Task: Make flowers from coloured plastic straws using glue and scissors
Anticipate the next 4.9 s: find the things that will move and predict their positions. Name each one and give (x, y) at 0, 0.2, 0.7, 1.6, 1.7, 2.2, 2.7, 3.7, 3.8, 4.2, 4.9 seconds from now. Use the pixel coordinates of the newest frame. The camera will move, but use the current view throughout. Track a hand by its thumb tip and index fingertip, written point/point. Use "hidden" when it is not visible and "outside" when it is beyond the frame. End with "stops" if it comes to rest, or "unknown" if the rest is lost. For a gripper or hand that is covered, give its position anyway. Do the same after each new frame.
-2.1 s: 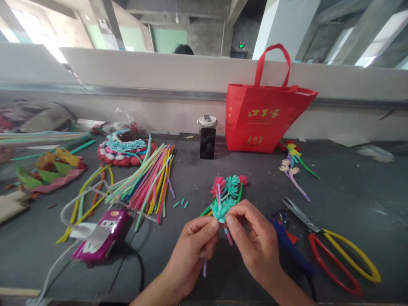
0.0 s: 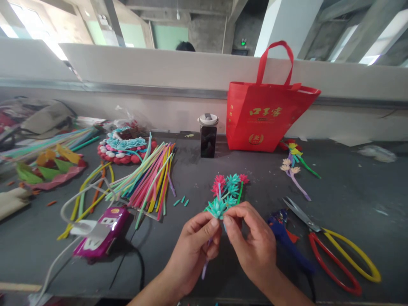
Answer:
left hand: (220, 220)/(218, 232) (221, 221)/(216, 235) (215, 217)/(222, 230) (214, 215)/(222, 227) (214, 215)/(217, 230) (217, 217)/(217, 232) stops
right hand: (228, 219)/(225, 224) (229, 218)/(226, 226) (230, 216)/(226, 222) (229, 215)/(225, 219) (228, 216)/(226, 214) (229, 217)/(226, 223) (230, 215)/(229, 224) (232, 215)/(230, 224) (232, 216)/(229, 224) (226, 223)/(222, 220) (230, 221)/(224, 225)

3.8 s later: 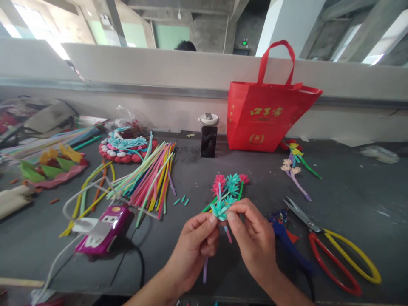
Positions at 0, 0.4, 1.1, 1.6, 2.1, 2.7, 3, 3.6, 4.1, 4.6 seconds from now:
teal straw flower with purple stem: (220, 211) (216, 208) (218, 210) (218, 208) (217, 208) (218, 209) (221, 212) (218, 209) (221, 212) (212, 205)
left hand: (217, 216)/(217, 233) (215, 215)/(210, 232) (217, 217)/(211, 234) (217, 216)/(212, 231) (214, 215)/(212, 232) (217, 217)/(212, 233) (218, 219)/(213, 234) (215, 217)/(210, 232) (218, 218)/(212, 233) (210, 212)/(216, 218)
right hand: (231, 215)/(229, 223) (226, 222)/(222, 219) (229, 220)/(224, 224) (230, 217)/(224, 220) (231, 216)/(225, 222) (228, 219)/(224, 220) (232, 217)/(229, 224) (234, 217)/(225, 217) (233, 215)/(229, 224) (239, 217)/(230, 216)

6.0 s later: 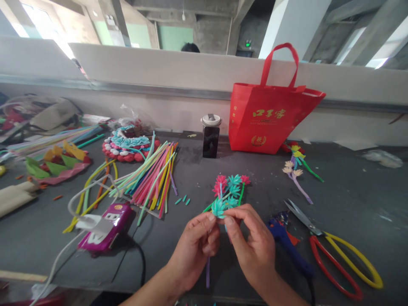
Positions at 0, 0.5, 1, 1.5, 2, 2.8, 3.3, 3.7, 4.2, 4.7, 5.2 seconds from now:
teal straw flower with purple stem: (219, 209) (221, 212) (218, 208) (221, 213) (219, 209) (216, 208) (219, 214) (228, 215) (226, 213) (230, 217) (226, 214)
left hand: (215, 216)/(215, 230) (216, 217)/(217, 230) (215, 215)/(212, 228) (218, 218)/(212, 233) (216, 215)/(211, 231) (214, 216)/(214, 229) (219, 225)/(217, 237) (228, 229)/(224, 238) (224, 224)/(221, 236) (227, 228)/(224, 240) (223, 224)/(221, 237)
right hand: (229, 219)/(223, 221) (231, 220)/(227, 225) (228, 219)/(225, 217) (232, 219)/(230, 227) (232, 219)/(225, 218) (228, 224)/(224, 219) (230, 227)/(226, 228) (238, 223)/(235, 233) (236, 224)/(231, 229) (241, 227)/(236, 237) (245, 225)/(239, 226)

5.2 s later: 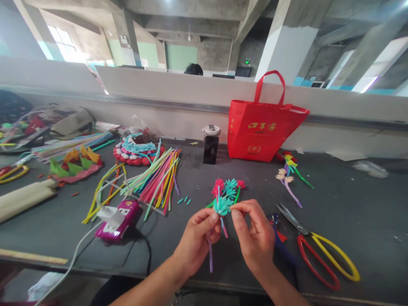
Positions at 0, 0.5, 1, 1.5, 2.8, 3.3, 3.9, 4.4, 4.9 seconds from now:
teal straw flower with purple stem: (222, 207) (223, 207) (225, 209) (227, 212) (227, 212) (224, 210) (227, 213) (224, 211) (226, 215)
left hand: (219, 214)/(217, 225) (220, 215)/(218, 225) (224, 218)/(221, 220) (226, 221)/(223, 222) (225, 218)/(222, 223) (219, 213)/(218, 225) (221, 216)/(219, 227) stops
right hand: (236, 214)/(231, 215) (230, 213)/(228, 215) (233, 213)/(231, 219) (236, 214)/(234, 222) (236, 213)/(233, 220) (235, 213)/(233, 213) (236, 212)/(233, 220) (235, 212)/(231, 214) (234, 214)/(232, 221)

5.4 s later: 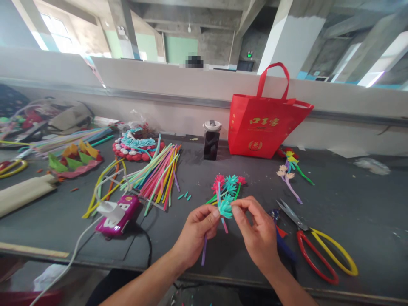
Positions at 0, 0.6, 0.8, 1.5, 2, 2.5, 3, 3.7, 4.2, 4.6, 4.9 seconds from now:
teal straw flower with purple stem: (226, 208) (227, 211) (229, 214) (227, 211) (230, 214) stops
left hand: (220, 211)/(218, 221) (222, 214)/(221, 220) (224, 216)/(223, 224) (223, 215)/(221, 221) (225, 217)/(225, 226) (225, 218)/(224, 223) (229, 222)/(227, 227) (228, 219)/(225, 222) (225, 218)/(233, 234) (228, 222)/(232, 232) (229, 222)/(229, 231)
right hand: (237, 209)/(232, 212) (236, 211)/(234, 216) (237, 211)/(236, 221) (236, 209)/(233, 215) (239, 210)/(236, 220) (238, 211)/(235, 215) (239, 210)/(239, 221) (237, 210)/(236, 219) (238, 210)/(238, 219) (240, 211)/(238, 219) (244, 213)/(241, 215)

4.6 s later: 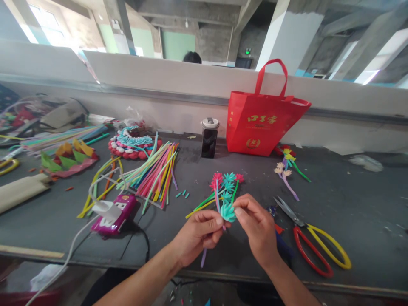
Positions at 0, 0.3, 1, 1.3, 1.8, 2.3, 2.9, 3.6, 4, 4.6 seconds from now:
left hand: (226, 220)/(229, 230) (227, 220)/(227, 229) (228, 220)/(227, 229) (230, 222)/(229, 229) (227, 217)/(227, 226) (226, 218)/(227, 226) (222, 213)/(226, 227) (216, 217)/(210, 229) (215, 216)/(207, 229) (220, 219)/(215, 232)

